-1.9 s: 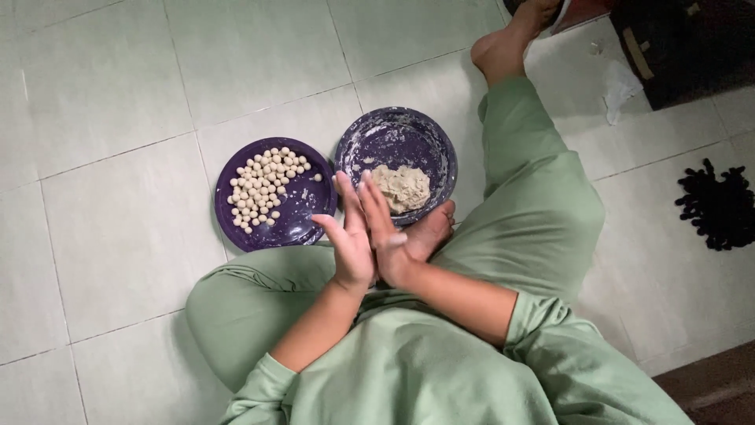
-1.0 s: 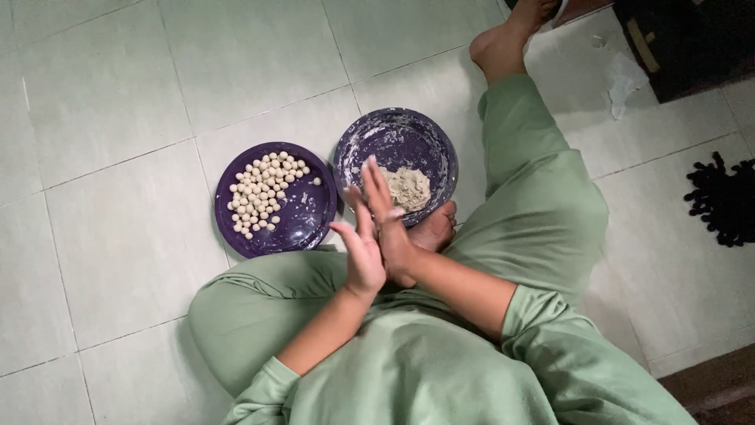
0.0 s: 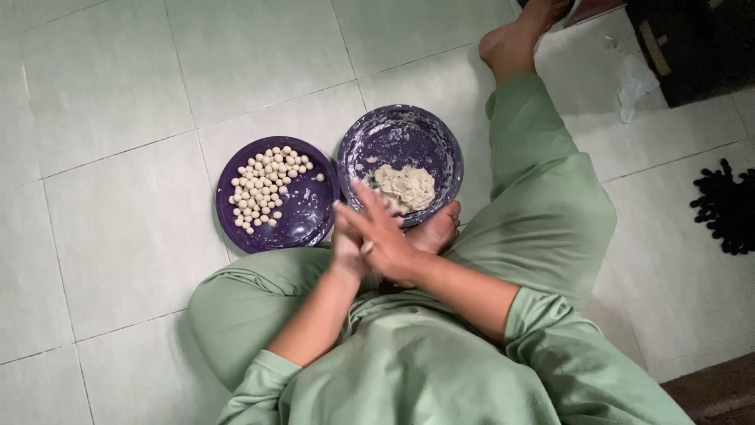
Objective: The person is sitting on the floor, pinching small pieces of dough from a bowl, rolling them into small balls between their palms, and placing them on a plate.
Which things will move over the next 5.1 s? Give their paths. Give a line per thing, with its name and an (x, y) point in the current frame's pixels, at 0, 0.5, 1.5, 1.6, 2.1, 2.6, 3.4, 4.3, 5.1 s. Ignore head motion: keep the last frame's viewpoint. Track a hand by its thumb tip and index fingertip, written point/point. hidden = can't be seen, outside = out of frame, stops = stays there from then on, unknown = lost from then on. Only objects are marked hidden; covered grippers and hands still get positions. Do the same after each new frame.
small dough ball: hidden (310, 196) (309, 166) stops
small dough ball: hidden hidden hidden hidden (398, 173) (407, 165) (354, 237) (340, 232) (347, 231)
left hand: (362, 228)/(370, 208) (284, 186)/(307, 185) (299, 189)/(309, 188) (301, 189)/(310, 188) (301, 188)/(310, 187) (300, 187)/(311, 185) (324, 200)/(358, 198) (319, 198)/(343, 196) (322, 196)/(350, 192)
right hand: (378, 234)/(348, 189) (400, 184)/(388, 176) (390, 182)/(385, 175) (391, 180)/(386, 176) (398, 178)/(396, 171) (406, 165)/(406, 160) (353, 241)/(351, 240) (406, 175)/(402, 167) (359, 227)/(359, 220)

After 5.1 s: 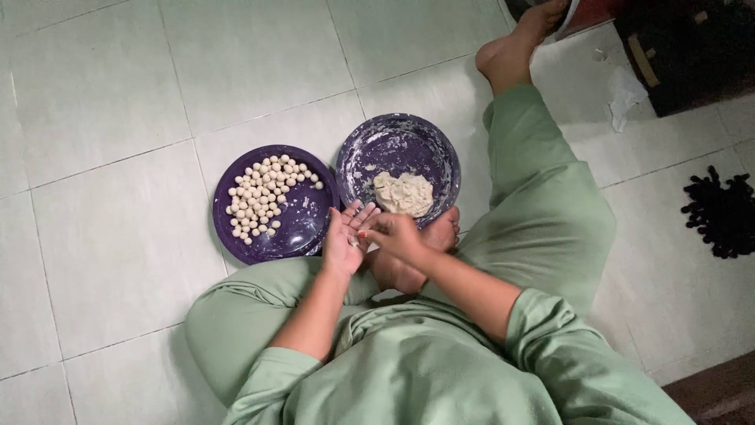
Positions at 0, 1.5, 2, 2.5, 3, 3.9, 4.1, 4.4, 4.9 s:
left hand: (327, 206)/(356, 202) (337, 214)/(355, 209) (340, 213)/(380, 203) (332, 226)/(360, 197) (333, 231)/(356, 196) (339, 237)/(361, 193) (351, 244)/(371, 204) (335, 241)/(369, 194) (337, 239)/(370, 207)
right hand: (365, 236)/(365, 230) (363, 228)/(348, 204) (376, 217)/(352, 180) (389, 213)/(357, 181) (392, 219)/(368, 184) (398, 261)/(358, 214) (411, 273)/(354, 208) (396, 251)/(372, 186) (393, 245)/(371, 188)

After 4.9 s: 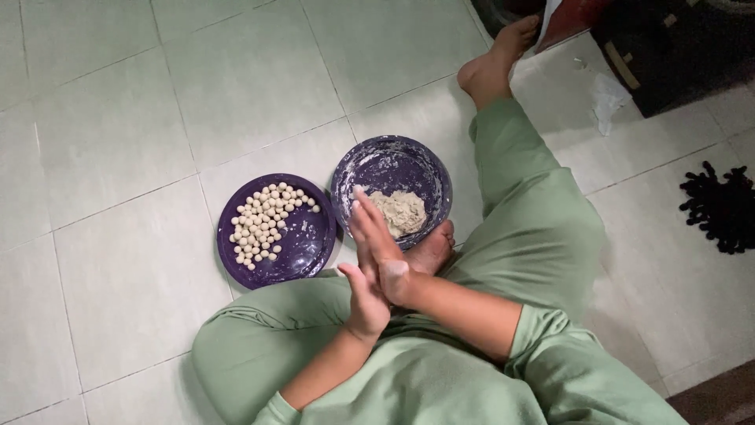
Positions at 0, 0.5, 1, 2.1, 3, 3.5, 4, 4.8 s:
small dough ball: hidden hidden hidden hidden hidden hidden (344, 250) (313, 221)
left hand: (329, 264)/(361, 231) (325, 264)/(353, 226) (309, 263)/(340, 222) (310, 263)/(334, 214) (306, 285)/(318, 215) (323, 263)/(347, 221) (320, 232)/(350, 229) (288, 230)/(294, 227)
right hand: (377, 264)/(353, 212) (346, 278)/(348, 224) (355, 280)/(343, 239) (357, 272)/(352, 216) (354, 294)/(338, 226) (381, 273)/(334, 215) (427, 217)/(362, 204) (411, 208)/(411, 204)

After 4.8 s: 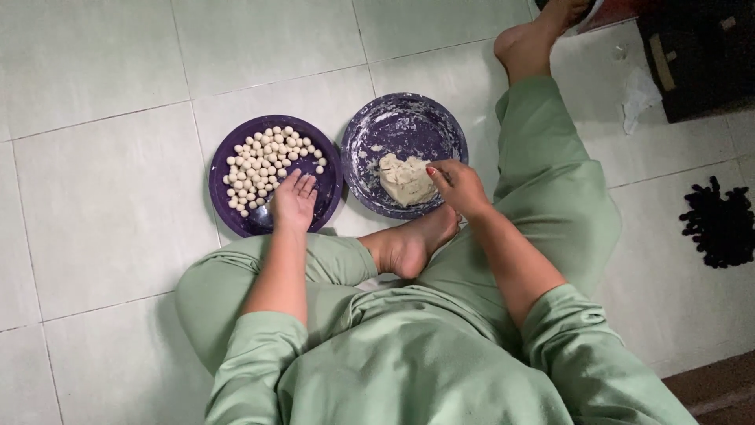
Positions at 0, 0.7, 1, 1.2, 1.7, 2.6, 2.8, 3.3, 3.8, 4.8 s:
small dough ball: hidden hidden hidden (433, 171) (442, 161) (380, 212) (360, 227) (359, 219) hidden hidden
left hand: (290, 173)/(297, 170) (286, 167)/(298, 168) (288, 166)/(301, 167) (289, 166)/(303, 168) (292, 167)/(307, 165) (319, 193)/(365, 186) (323, 192)/(369, 187) (335, 181)/(368, 174) (338, 237)/(348, 200) (341, 192)/(351, 171)
right hand: (432, 170)/(431, 165) (431, 182)/(429, 166) (432, 179)/(431, 169) (436, 178)/(429, 171) (440, 168)/(441, 162) (370, 234)/(352, 224) (363, 227)/(358, 225) (367, 211)/(364, 208) (360, 233)/(337, 195) (370, 197)/(357, 167)

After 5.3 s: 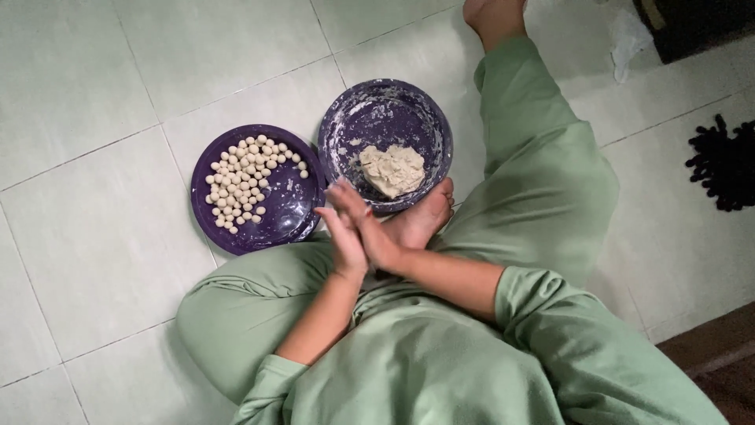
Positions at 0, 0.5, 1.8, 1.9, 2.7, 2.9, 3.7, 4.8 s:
left hand: (339, 196)/(367, 183) (314, 209)/(341, 174) (314, 215)/(352, 185) (321, 219)/(351, 184) (317, 212)/(351, 186) (322, 217)/(350, 187) (316, 217)/(341, 187) (317, 213)/(345, 187)
right hand: (366, 205)/(332, 185) (380, 184)/(335, 160) (358, 206)/(330, 181) (358, 200)/(332, 176) (355, 212)/(329, 193) (358, 204)/(331, 185) (358, 205)/(331, 183) (351, 211)/(329, 181)

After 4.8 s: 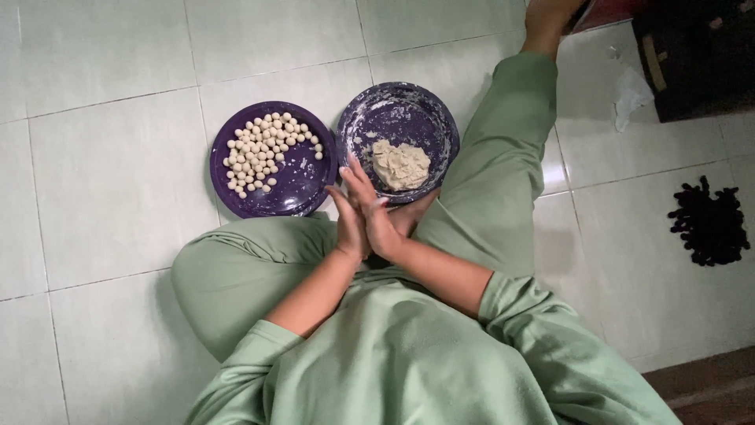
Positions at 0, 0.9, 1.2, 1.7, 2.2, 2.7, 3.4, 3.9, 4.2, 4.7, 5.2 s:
small dough piece: hidden hidden hidden hidden hidden (412, 146) (351, 211) (341, 209) (335, 208) (327, 207) (336, 203)
small dough piece: hidden hidden hidden hidden hidden hidden hidden hidden hidden (397, 153) (369, 192)
left hand: (325, 185)/(355, 169) (317, 183)/(333, 184) (283, 170)/(288, 163) (291, 173)/(299, 170) (295, 173)/(303, 170) (300, 171)/(304, 171) (314, 174)/(362, 166) (313, 181)/(345, 175) (309, 182)/(329, 174) (304, 177)/(330, 170) (304, 170)/(344, 156)
right hand: (359, 187)/(343, 155) (388, 178)/(385, 156) (415, 158)/(414, 149) (391, 159)/(387, 137) (398, 158)/(389, 149) (411, 148)/(408, 145) (353, 210)/(353, 200) (350, 212)/(345, 205) (381, 159)/(384, 149) (399, 156)/(395, 151) (372, 188)/(369, 180)

